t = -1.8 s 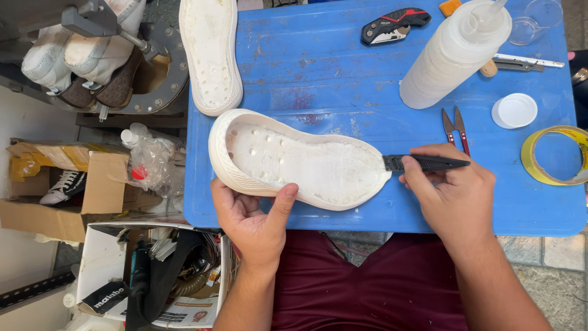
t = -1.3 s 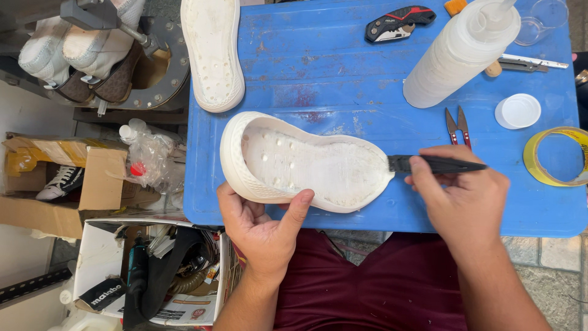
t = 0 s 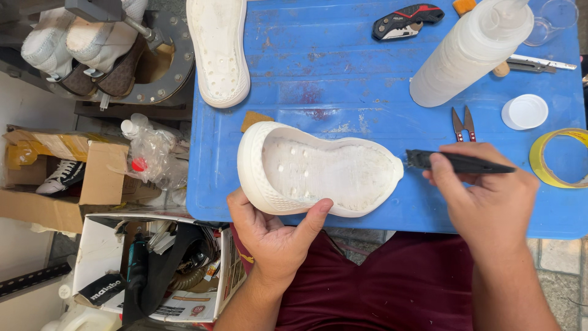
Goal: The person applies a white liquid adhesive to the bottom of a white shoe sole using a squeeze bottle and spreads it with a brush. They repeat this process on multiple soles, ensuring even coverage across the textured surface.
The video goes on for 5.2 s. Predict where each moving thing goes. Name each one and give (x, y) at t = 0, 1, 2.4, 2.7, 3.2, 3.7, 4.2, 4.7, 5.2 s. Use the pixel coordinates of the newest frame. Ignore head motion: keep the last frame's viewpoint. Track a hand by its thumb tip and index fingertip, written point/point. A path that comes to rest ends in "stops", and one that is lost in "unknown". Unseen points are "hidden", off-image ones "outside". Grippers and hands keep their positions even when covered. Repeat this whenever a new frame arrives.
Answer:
white shoe sole: (321, 172) (309, 169) (326, 166) (322, 116) (318, 83) (366, 69) (393, 82) stops
black brush: (458, 163) (395, 189) (486, 172) (481, 173) (482, 172) outside outside outside outside
left hand: (328, 207)/(268, 186) (287, 189)/(248, 162) (290, 217)/(228, 160) (290, 179)/(239, 167) (318, 150)/(251, 115) (347, 144)/(276, 103) (386, 241)/(382, 211) outside (568, 275)/(557, 268)
right hand: (435, 155)/(440, 149) (381, 187)/(384, 174) (518, 173)/(496, 172) (511, 174)/(491, 174) (514, 176)/(496, 174) unknown

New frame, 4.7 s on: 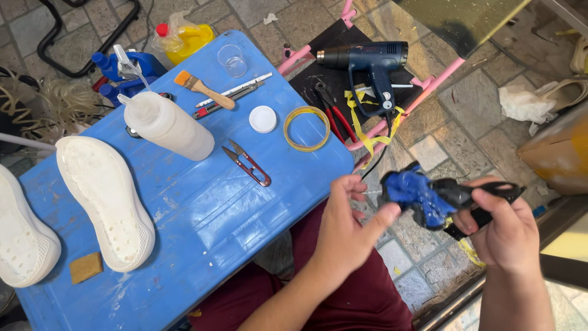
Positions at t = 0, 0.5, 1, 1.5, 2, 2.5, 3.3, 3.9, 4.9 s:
black brush: (487, 210) (520, 233) (446, 224) (427, 223) (421, 224) (422, 222) (454, 219) (441, 225) (485, 217)
blue and dark gray rag: (423, 195) (408, 221) (388, 223) (376, 223) (367, 229) (367, 238) (369, 222) (377, 222) (376, 228)
left hand: (394, 212)/(365, 187) (381, 214)/(377, 213) (371, 211)/(368, 216) (366, 220)/(375, 206) (375, 225)/(375, 214) (370, 232)/(371, 223) (367, 210)/(355, 206) (381, 210)/(374, 209) (384, 216)/(358, 219)
right hand: (484, 193)/(470, 193) (560, 215)/(512, 202) (468, 230)/(437, 212) (414, 230)/(413, 218) (413, 230)/(412, 221) (416, 231)/(408, 220) (455, 219)/(447, 219) (442, 223)/(443, 221) (483, 210)/(475, 215)

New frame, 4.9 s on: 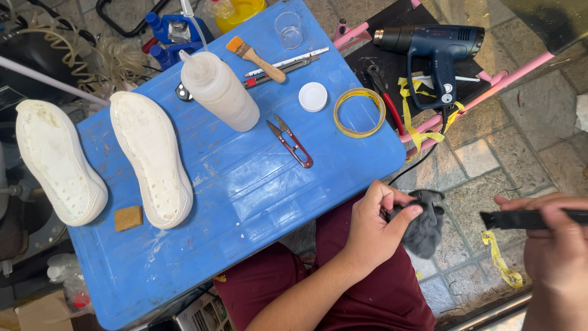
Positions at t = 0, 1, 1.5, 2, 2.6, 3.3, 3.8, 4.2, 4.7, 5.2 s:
white shoe sole: (153, 159) (153, 159) (153, 159) (144, 157) (99, 175) stops
white shoe sole with stained toe: (60, 163) (60, 163) (34, 192) (22, 265) (15, 329) (162, 222) (216, 252) (200, 247) (199, 243) (208, 249)
black brush: (536, 219) (290, 210) (197, 207) (175, 187) (98, 210) (223, 221) (276, 217) (262, 165) (251, 156) (244, 137)
white squeeze bottle: (221, 92) (221, 92) (221, 92) (221, 92) (221, 92) (221, 92) (221, 92) (221, 92) (223, 120) (198, 122)
left hand: (418, 208)/(389, 208) (99, 273)/(88, 267) (87, 215)/(1, 232) (60, 295)/(39, 293) outside (209, 300)/(111, 292) (156, 249)/(210, 200) (134, 231)/(186, 190) (139, 223)/(188, 190) (148, 226)/(202, 191)
right hand: (534, 212)/(523, 216) (312, 221)/(317, 174) (182, 255)/(196, 185) (162, 230)/(170, 159) (99, 250)/(100, 170) (197, 226)/(196, 205) (255, 218)/(252, 217) (276, 106)/(236, 139) (254, 98)/(232, 104) (209, 137)/(228, 93)

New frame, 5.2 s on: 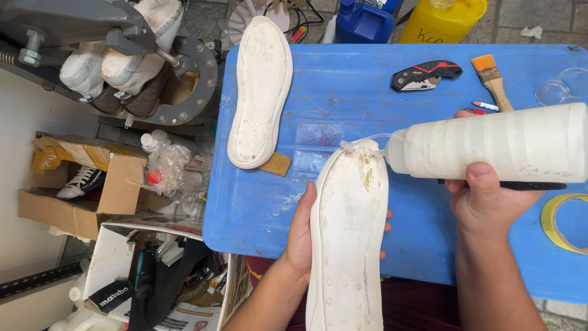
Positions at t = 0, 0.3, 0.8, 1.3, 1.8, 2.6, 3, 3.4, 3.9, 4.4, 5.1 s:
white shoe sole with stained toe: (348, 241) (348, 241) (346, 241) (342, 238) (341, 235) (339, 231) (339, 215) (340, 204) (339, 203) (343, 211) (347, 211)
black brush: (505, 185) (501, 184) (502, 191) (504, 207) (498, 224) (509, 240) (513, 247) (444, 227) (427, 195) (421, 211) (397, 138)
white squeeze bottle: (487, 145) (483, 146) (482, 151) (477, 169) (465, 186) (467, 232) (471, 221) (439, 196) (454, 141) (465, 107) (465, 107)
left hand: (306, 182)/(373, 183) (306, 181)/(371, 183) (306, 180)/(369, 180) (303, 177)/(366, 177) (302, 173)/(359, 171) (299, 168)/(357, 163) (298, 166)/(355, 164) (301, 163)/(333, 160) (315, 164)/(311, 149) (317, 171)/(308, 144) (322, 170)/(320, 144)
right hand: (478, 164)/(505, 122) (468, 162)/(504, 119) (465, 168)/(505, 126) (459, 184)/(498, 143) (449, 203)/(482, 163) (455, 253)/(474, 201) (489, 243)/(455, 200) (491, 190)/(421, 183) (469, 135)/(422, 136) (465, 166)/(425, 163) (382, 139)/(386, 133)

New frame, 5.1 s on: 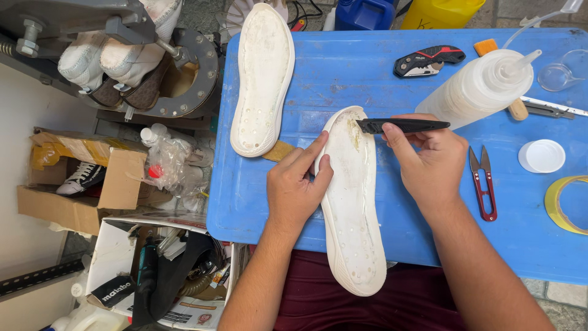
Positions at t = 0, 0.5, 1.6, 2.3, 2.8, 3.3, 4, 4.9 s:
white shoe sole with stained toe: (352, 200) (352, 199) (358, 201) (361, 205) stops
black brush: (402, 125) (407, 120) (413, 135) (422, 146) (416, 157) (417, 163) (432, 170) (418, 192)
left hand: (327, 158)/(325, 131) (326, 159)/(325, 131) (335, 161)/(329, 133) (341, 163)/(333, 135) stops
right hand: (388, 127)/(392, 120) (392, 120)/(396, 118) (394, 132)/(400, 133) (401, 142)/(406, 144) (399, 152)/(404, 154) (401, 159)/(406, 161) (407, 167)/(413, 169) (407, 189)/(411, 190)

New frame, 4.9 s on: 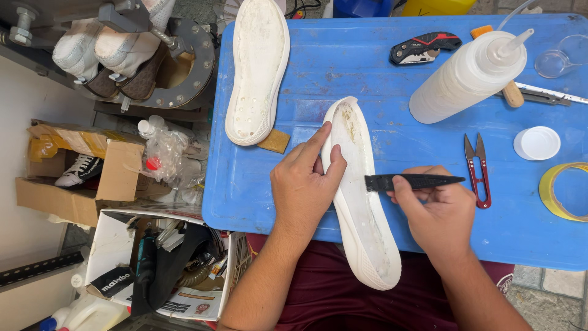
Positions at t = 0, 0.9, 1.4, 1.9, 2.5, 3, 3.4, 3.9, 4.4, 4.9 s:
white shoe sole with stained toe: (359, 193) (360, 192) (359, 192) (361, 191) (362, 191) (355, 184) (353, 170) (354, 163) (330, 138) (340, 137)
black brush: (414, 181) (428, 204) (445, 212) (428, 232) (437, 229) (514, 247) (423, 263) (442, 247) (454, 213) (438, 139)
left hand: (337, 150)/(328, 122) (337, 149)/(328, 122) (335, 149)/(328, 122) (336, 149)/(327, 122) (335, 150)/(324, 123) (322, 149)/(300, 118) (310, 151)/(292, 124) (323, 178)/(311, 143) (331, 181)/(321, 135) (332, 160)/(332, 146)
right hand: (403, 178)/(407, 179) (410, 203)/(415, 205) (419, 213)/(425, 215) (419, 230)/(424, 229) (421, 228)/(426, 225) (497, 239)/(499, 218) (404, 259)/(410, 218) (439, 219)/(417, 225) (464, 167)/(428, 172) (511, 92)/(423, 89)

